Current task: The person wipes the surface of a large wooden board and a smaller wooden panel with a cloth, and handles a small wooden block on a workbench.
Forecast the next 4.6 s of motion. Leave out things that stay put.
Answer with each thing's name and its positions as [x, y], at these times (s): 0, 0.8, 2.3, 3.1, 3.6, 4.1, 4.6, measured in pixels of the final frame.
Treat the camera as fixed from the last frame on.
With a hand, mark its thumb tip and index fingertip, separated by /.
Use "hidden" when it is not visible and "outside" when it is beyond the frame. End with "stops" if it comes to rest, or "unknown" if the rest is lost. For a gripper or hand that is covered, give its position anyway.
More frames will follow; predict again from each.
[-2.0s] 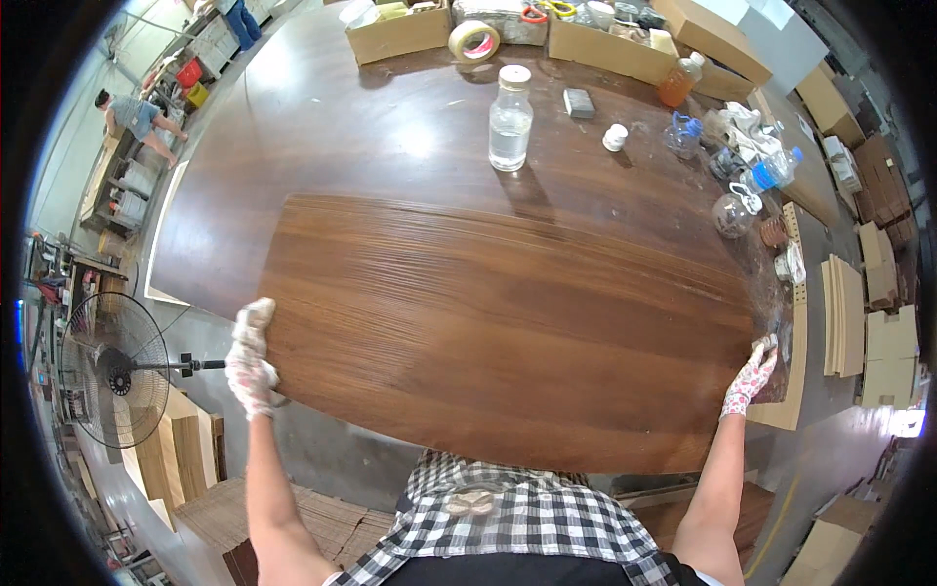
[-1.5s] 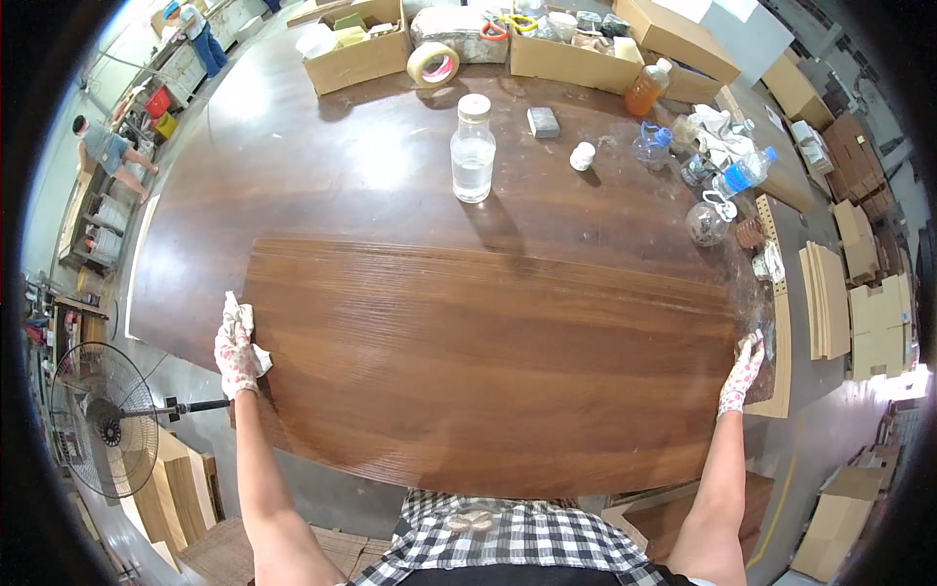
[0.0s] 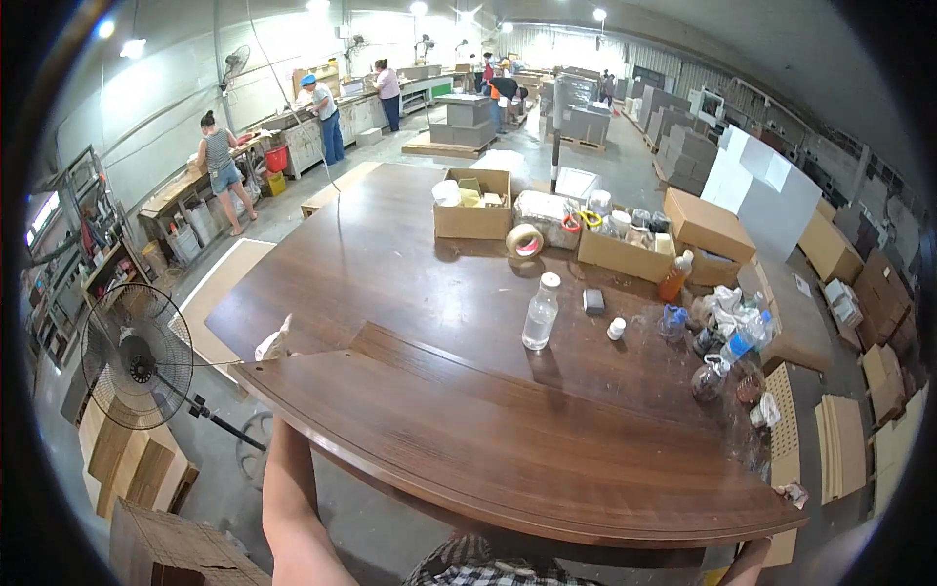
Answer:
dark brown wooden panel: [520, 451] [563, 480] [480, 438] stops
white cloth rag: [274, 343] [320, 464] [360, 338] [294, 379] [289, 423] [415, 476] [409, 437]
small gray sanding block: hidden hidden [641, 467] [639, 467] [630, 455] [626, 451] [422, 355]
left hand: [304, 345]/[304, 338] [296, 449]/[288, 455] [354, 345]/[352, 341] [295, 388]/[297, 383] [286, 435]/[287, 426] [398, 487]/[402, 465] [414, 451]/[420, 423]
right hand: [799, 504]/[790, 498] outside/[733, 585] [640, 473]/[654, 457] [637, 467]/[650, 453] [632, 457]/[640, 444] [621, 454]/[633, 437] [422, 368]/[426, 344]

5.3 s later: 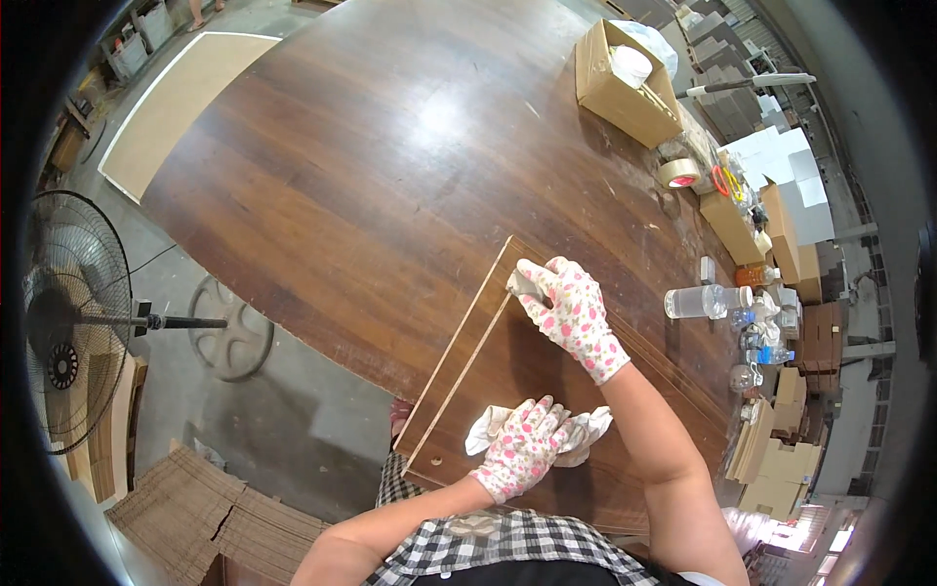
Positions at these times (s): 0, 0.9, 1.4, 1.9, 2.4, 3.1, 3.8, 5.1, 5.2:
white cloth rag: [542, 432] [540, 430] [540, 425] [530, 389] [519, 394] [528, 297] [506, 273] [559, 456] [563, 461]
small gray sanding block: [523, 283] [532, 270] [624, 299] [578, 291] [507, 257] [601, 304] [594, 302] [556, 307] [555, 298]
left hand: [554, 446]/[570, 419] [549, 448]/[569, 418] [533, 443]/[560, 410] [535, 390]/[534, 374] [532, 397]/[531, 381] [513, 306]/[513, 289] [498, 278]/[502, 265] [564, 450]/[553, 438] [569, 455]/[554, 446]
right hand: [531, 285]/[534, 262] [530, 279]/[530, 268] [620, 306]/[633, 290] [577, 307]/[591, 283] [509, 270]/[506, 264] [599, 317]/[613, 302] [589, 312]/[614, 294] [550, 318]/[561, 293] [543, 310]/[554, 286]

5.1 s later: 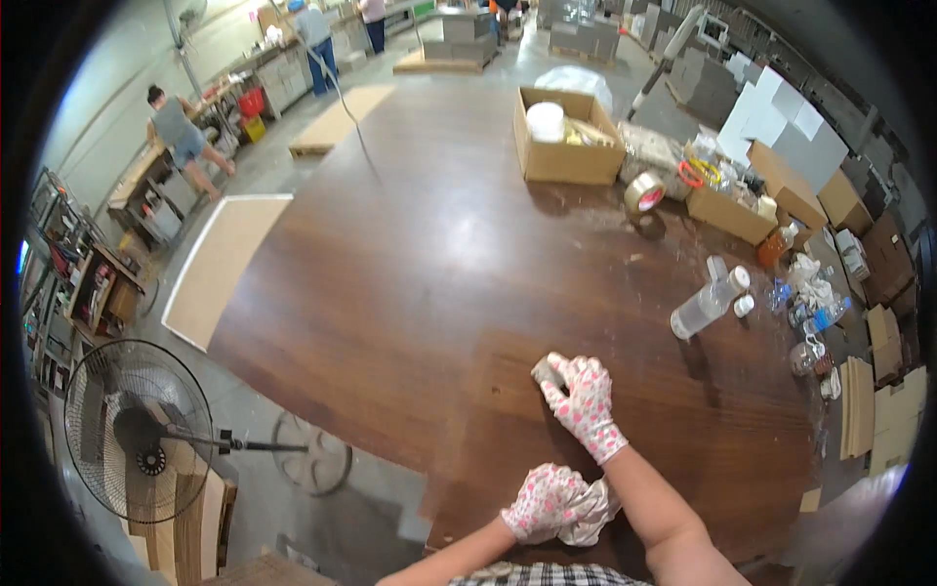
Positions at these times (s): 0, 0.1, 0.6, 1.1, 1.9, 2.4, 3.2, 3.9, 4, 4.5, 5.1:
white cloth rag: [586, 510] [590, 514] [584, 514] [587, 519] [579, 516] [589, 503] [668, 459] [663, 459] [657, 457] [682, 433] [788, 431]
small gray sanding block: [546, 372] [539, 365] [502, 353] [555, 375] [562, 374] [671, 393] [714, 409] [817, 424] [805, 412] [812, 447] [798, 472]
left hand: [589, 503]/[578, 494] [593, 507]/[580, 501] [598, 513]/[599, 499] [596, 510]/[580, 504] [580, 510]/[574, 502] [576, 500]/[560, 502] [650, 459]/[665, 436] [645, 454]/[657, 445] [641, 453]/[652, 443] [679, 420]/[677, 420] [793, 423]/[789, 416]
right hand: [542, 384]/[549, 358] [531, 378]/[536, 354] [502, 365]/[509, 347] [554, 384]/[562, 369] [562, 386]/[569, 375] [672, 400]/[676, 398] [719, 416]/[722, 410] [812, 418]/[811, 421] [802, 416]/[802, 416] [811, 455]/[815, 449] [794, 479]/[803, 473]

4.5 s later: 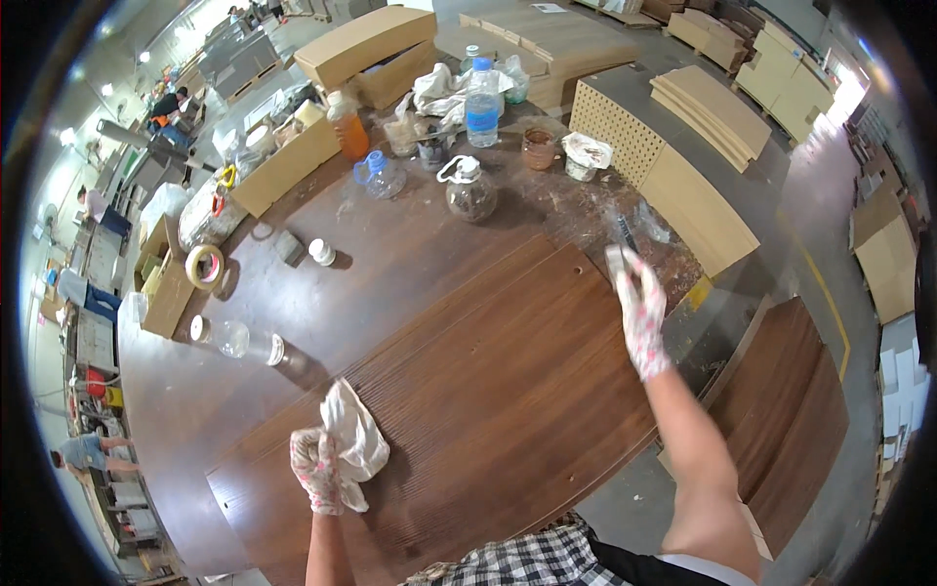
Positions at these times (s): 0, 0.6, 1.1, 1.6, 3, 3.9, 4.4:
white cloth rag: [351, 437] [572, 263] [389, 394] [240, 491] [454, 362] [454, 364] hidden
small gray sanding block: [616, 261] [620, 310] [646, 297] [684, 282] [572, 249] [583, 247] [582, 239]
left hand: [329, 435]/[327, 436] [566, 252]/[554, 247] [371, 389]/[364, 382] [235, 493]/[233, 494] [428, 357]/[426, 357] [428, 360]/[422, 359] unknown
right hand: [622, 273]/[627, 256] [619, 324]/[633, 301] [649, 306]/[663, 285] [682, 285]/[698, 268] [580, 258]/[575, 231] [590, 256]/[585, 229] [589, 247]/[582, 222]

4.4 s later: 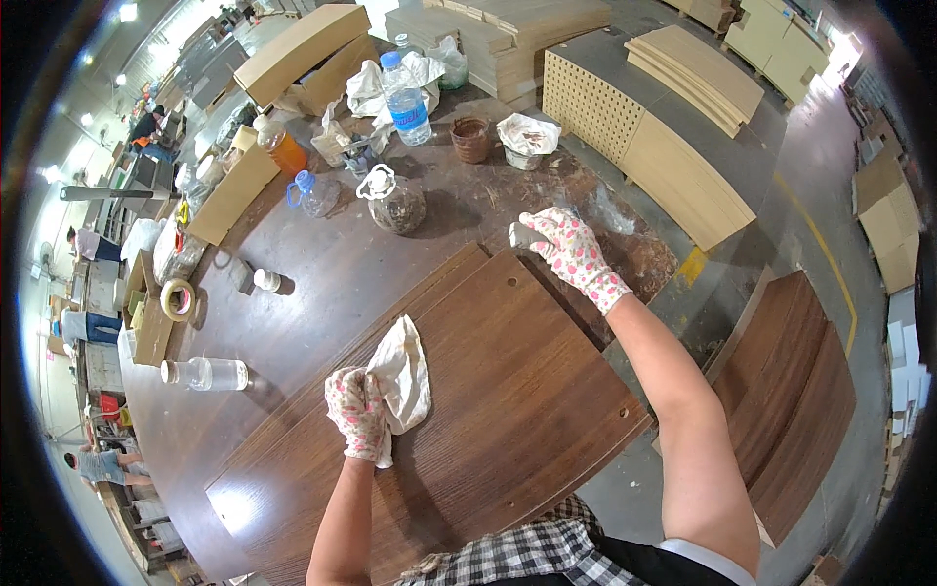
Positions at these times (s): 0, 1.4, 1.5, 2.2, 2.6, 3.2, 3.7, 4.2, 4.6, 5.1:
white cloth rag: hidden [387, 373] [387, 371] [384, 362] [393, 360] [301, 467] [282, 478] [298, 480] [261, 543] [305, 576]
small gray sanding block: [523, 236] [579, 332] [596, 351] [651, 397] [654, 395] [543, 492] [461, 525] [410, 555] [371, 565] [327, 576]
right hand: [531, 244]/[521, 217] [588, 336]/[580, 307] [605, 358]/[597, 328] [642, 419]/[665, 389] [644, 412]/[665, 393] [532, 507]/[545, 493] [455, 542]/[459, 528] [408, 562]/[405, 553] [375, 572]/[365, 559] [336, 585]/[318, 571]

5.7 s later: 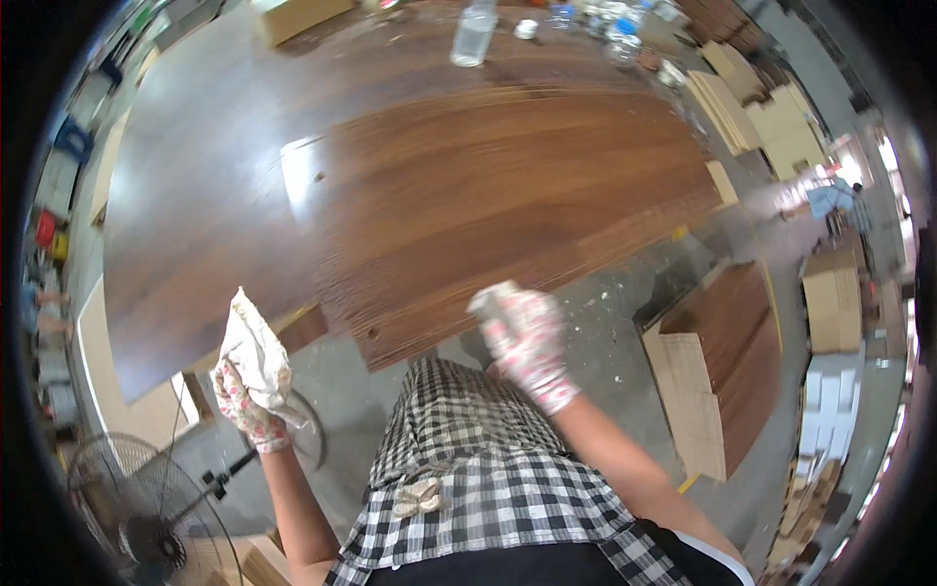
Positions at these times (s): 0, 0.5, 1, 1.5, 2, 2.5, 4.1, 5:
white cloth rag: [255, 356] [343, 316] [626, 200] [682, 194] [688, 194] [579, 253] [453, 209] [458, 127]
small gray sanding block: [488, 306] [608, 262] [730, 219] [717, 296] [705, 296] [690, 180] [625, 151] [627, 155]
left hand: [222, 368]/[225, 357] [293, 300]/[302, 299] [609, 192]/[614, 182] [677, 227]/[693, 220] [688, 226]/[702, 217] [594, 303]/[613, 276] [476, 233]/[464, 212] [481, 140]/[476, 114]
right hand: [488, 328]/[492, 295] [603, 275]/[624, 250] [723, 219]/[732, 216] [715, 297]/[721, 296] [703, 302]/[709, 297] [692, 189]/[693, 178] [628, 157]/[626, 143] [628, 164]/[630, 148]

